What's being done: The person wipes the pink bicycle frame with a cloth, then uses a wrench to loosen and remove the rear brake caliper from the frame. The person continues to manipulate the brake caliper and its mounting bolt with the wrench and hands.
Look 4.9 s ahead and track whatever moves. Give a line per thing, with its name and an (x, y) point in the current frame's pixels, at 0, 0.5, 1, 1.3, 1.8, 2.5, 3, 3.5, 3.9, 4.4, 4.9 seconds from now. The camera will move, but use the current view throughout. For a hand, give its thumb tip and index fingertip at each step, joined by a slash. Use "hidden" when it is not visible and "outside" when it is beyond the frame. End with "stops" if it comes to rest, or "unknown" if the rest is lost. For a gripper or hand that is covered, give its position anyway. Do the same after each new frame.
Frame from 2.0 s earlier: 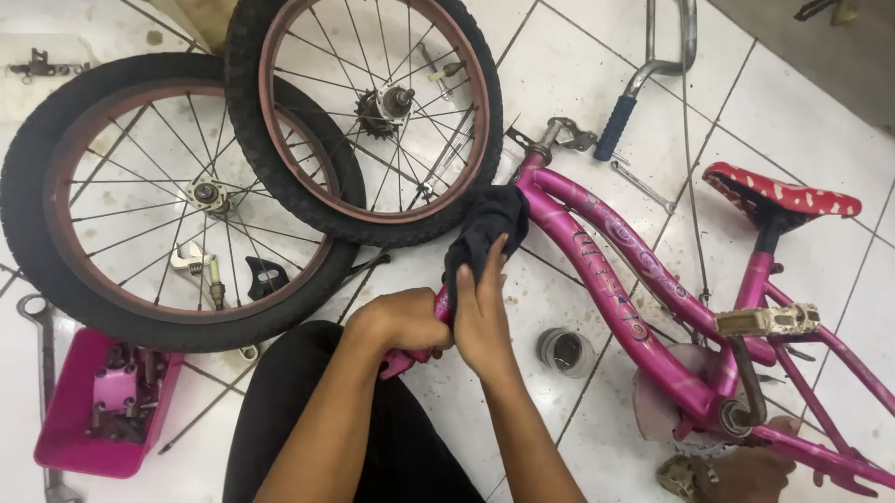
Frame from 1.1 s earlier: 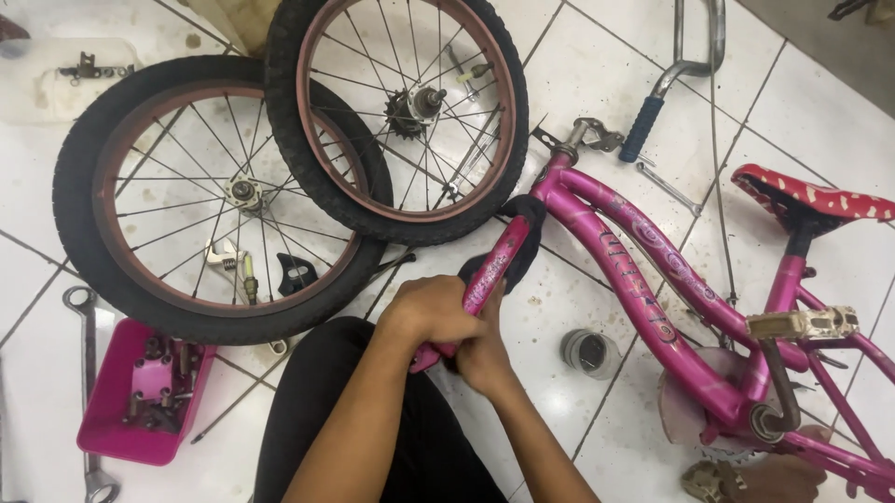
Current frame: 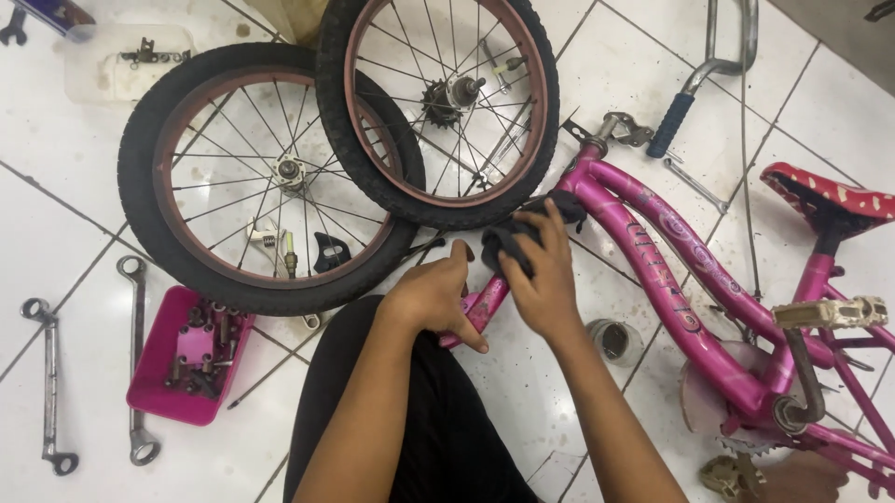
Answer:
pink bicycle frame: (706, 305) (711, 305) (717, 311) (711, 310) (722, 336) (718, 347) stops
dark cloth: (524, 235) (529, 236) (523, 246) (521, 237) (525, 286) (533, 303) (549, 329) (649, 430) outside outside outside
small cup of dark liquid: (613, 341) (613, 341) (613, 341) (613, 341) (613, 341) (613, 341) (612, 363) outside outside outside outside
left hand: (478, 357)/(461, 263) (480, 365)/(456, 255) (482, 363)/(461, 246) (479, 364)/(473, 237) (506, 398)/(542, 231) (578, 347)/(612, 289) (604, 383)/(634, 347) outside outside outside outside
right hand: (500, 257)/(503, 247) (530, 220)/(539, 190) (489, 286)/(499, 245) (520, 240)/(528, 206) (576, 329)/(561, 296) (645, 374)/(654, 358) (656, 394)/(648, 381) outside outside outside outside

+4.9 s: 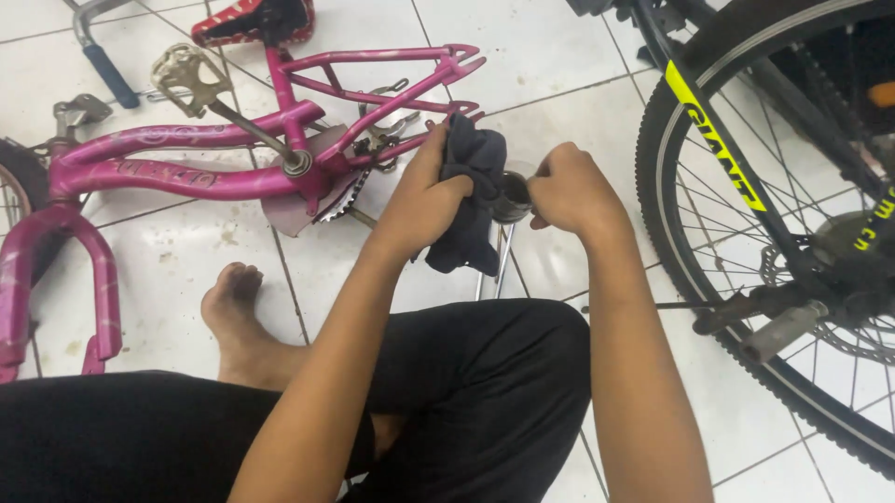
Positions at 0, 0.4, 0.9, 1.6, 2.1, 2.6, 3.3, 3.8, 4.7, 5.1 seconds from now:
pink bicycle frame: (238, 161) (238, 161) (238, 161) (238, 161) (238, 161) (249, 161) (266, 151) (250, 131) (276, 153) (271, 169)
dark cloth: (471, 193) (520, 213) (531, 232) stops
small cup of dark liquid: (512, 197) (564, 234) (567, 256) (581, 267) stops
left hand: (466, 189)/(458, 125) (533, 190)/(534, 173) (548, 214)/(533, 182) (447, 210)/(431, 210) (144, 245)/(137, 228) (14, 292)/outside (27, 292)/(47, 295) (15, 284)/(25, 281) (4, 227)/outside (83, 176)/(16, 154)
right hand: (537, 190)/(543, 189) (593, 230)/(591, 231) (593, 241)/(593, 241) (450, 191)/(460, 169) (203, 228)/(210, 206) (151, 162)/(148, 128) (189, 160)/(216, 143) (137, 119)/(163, 110) (148, 130)/(153, 125) (144, 162)/(188, 149)

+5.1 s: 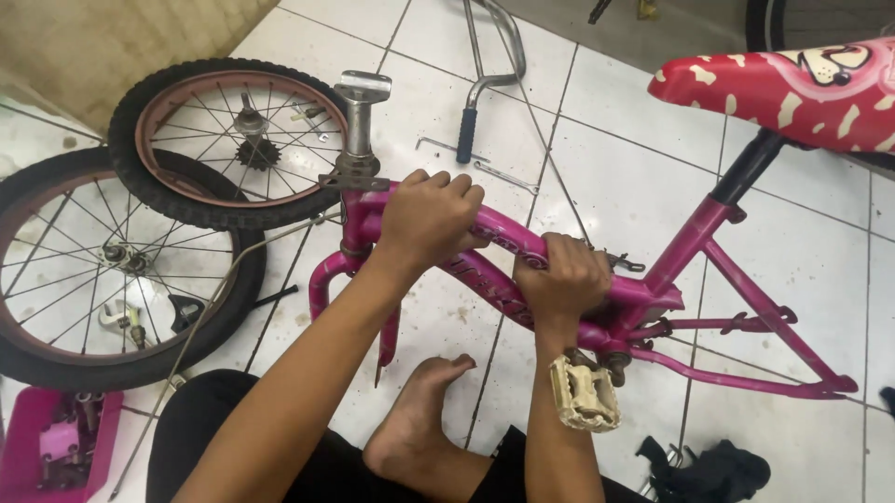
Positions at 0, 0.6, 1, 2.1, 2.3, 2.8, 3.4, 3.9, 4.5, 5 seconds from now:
pink bicycle frame: (552, 272) (522, 300) (525, 291) (525, 252) (527, 257) (529, 293) (519, 296) (511, 302) (511, 274) (507, 275)
left hand: (484, 237)/(466, 204) (479, 233)/(462, 216) (470, 237)/(461, 214) (471, 234)/(482, 220) (467, 236)/(475, 235) (438, 295)/(451, 306) (435, 331)/(445, 323) (438, 363)/(443, 355) (505, 437)/(528, 392) (365, 341)/(335, 322)
right hand: (507, 237)/(543, 248) (469, 312)/(528, 307) (562, 309)/(559, 276) (553, 272)/(575, 255) (556, 313)/(580, 267) (698, 498)/(744, 479) (684, 456)/(687, 425) (651, 478)/(659, 463) (665, 439)/(660, 424) (675, 438)/(667, 423)

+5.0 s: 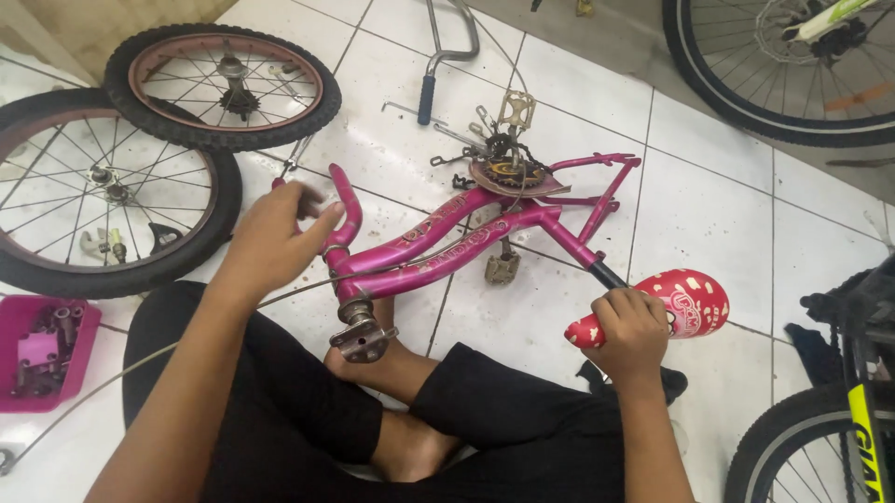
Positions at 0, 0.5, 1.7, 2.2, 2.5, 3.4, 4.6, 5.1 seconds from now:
pink bicycle frame: (468, 226) (460, 225) (463, 182) (453, 163) (446, 167) (451, 166) (463, 168) (454, 176)
left hand: (342, 213)/(316, 209) (325, 228)/(330, 236) (337, 190)/(337, 178) (340, 145)/(322, 134) (345, 132)/(314, 119) (339, 157)/(287, 122) (447, 222)/(431, 201) (525, 182)/(531, 163)
right hand: (601, 328)/(593, 310) (589, 319)/(592, 316) (549, 336)/(556, 315) (479, 322)/(488, 310) (442, 309)/(466, 311) (486, 253)/(493, 261) (503, 239)/(521, 224) (491, 251)/(513, 234)

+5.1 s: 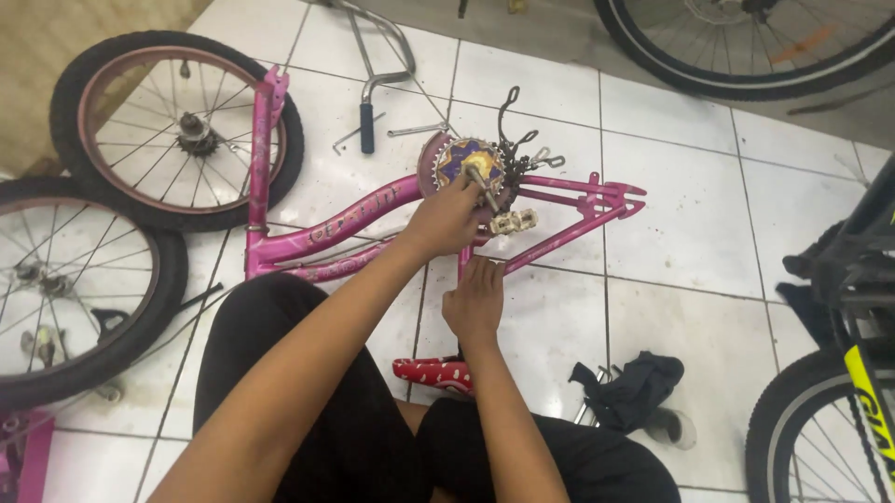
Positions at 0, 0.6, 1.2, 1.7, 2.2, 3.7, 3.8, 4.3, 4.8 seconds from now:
pink bicycle frame: (399, 221) (402, 219) (398, 219) (394, 215) (393, 204) (408, 210) stops
rear brake caliper: (522, 142) (522, 142) (518, 141) (517, 112) (549, 201) (512, 279) (518, 278) (519, 280) (516, 292)
left hand: (476, 214)/(479, 190) (472, 208)/(468, 214) (474, 196)/(470, 205) (464, 195)/(464, 201) (456, 217)/(473, 214) (493, 262)/(501, 259) (494, 260)/(499, 259) (493, 245)/(505, 248) (496, 254)/(507, 251)
right hand: (455, 288)/(477, 263) (453, 312)/(466, 329) (544, 182)/(535, 175) (533, 125)/(537, 110) (565, 212)/(585, 210) (534, 285)/(528, 312) (540, 281)/(536, 306) (537, 280)/(532, 305) (510, 285)/(521, 283)

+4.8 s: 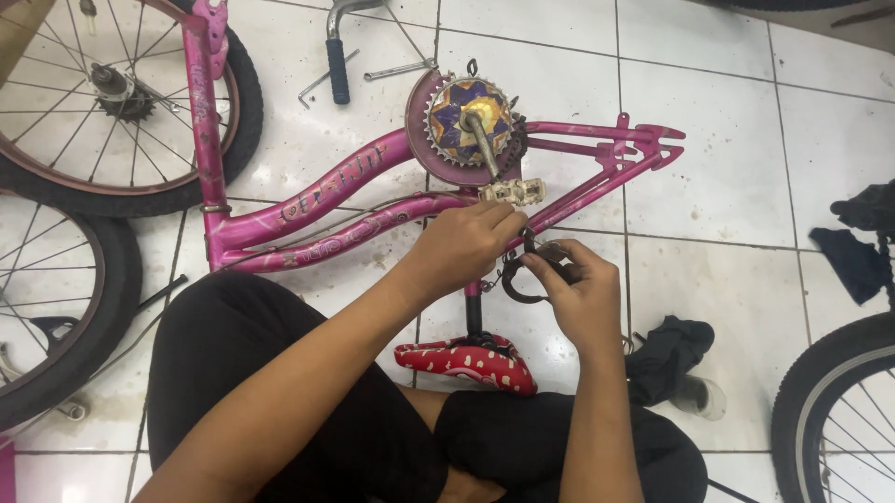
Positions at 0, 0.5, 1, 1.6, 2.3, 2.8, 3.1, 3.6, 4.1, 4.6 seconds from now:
rear brake caliper: (531, 268) (557, 266) (557, 267) (555, 270) (539, 263) (537, 281) (533, 279) (552, 263) (567, 255) (558, 257)
left hand: (506, 223)/(520, 218) (496, 265)/(523, 244) (510, 257)/(522, 248) (531, 238)/(527, 234) (532, 240)/(535, 228) (526, 236)/(537, 233) (530, 231)/(538, 231) (521, 227)/(535, 225) (534, 238)/(543, 228) (531, 229)/(539, 224)
right hand: (524, 258)/(536, 254) (547, 270)/(559, 251) (547, 269)/(558, 261) (549, 264)/(561, 261) (536, 262)/(533, 254) (537, 267)/(534, 261) (535, 267)/(534, 257) (550, 256)/(563, 247) (559, 258)/(570, 250) (555, 250)/(564, 246)

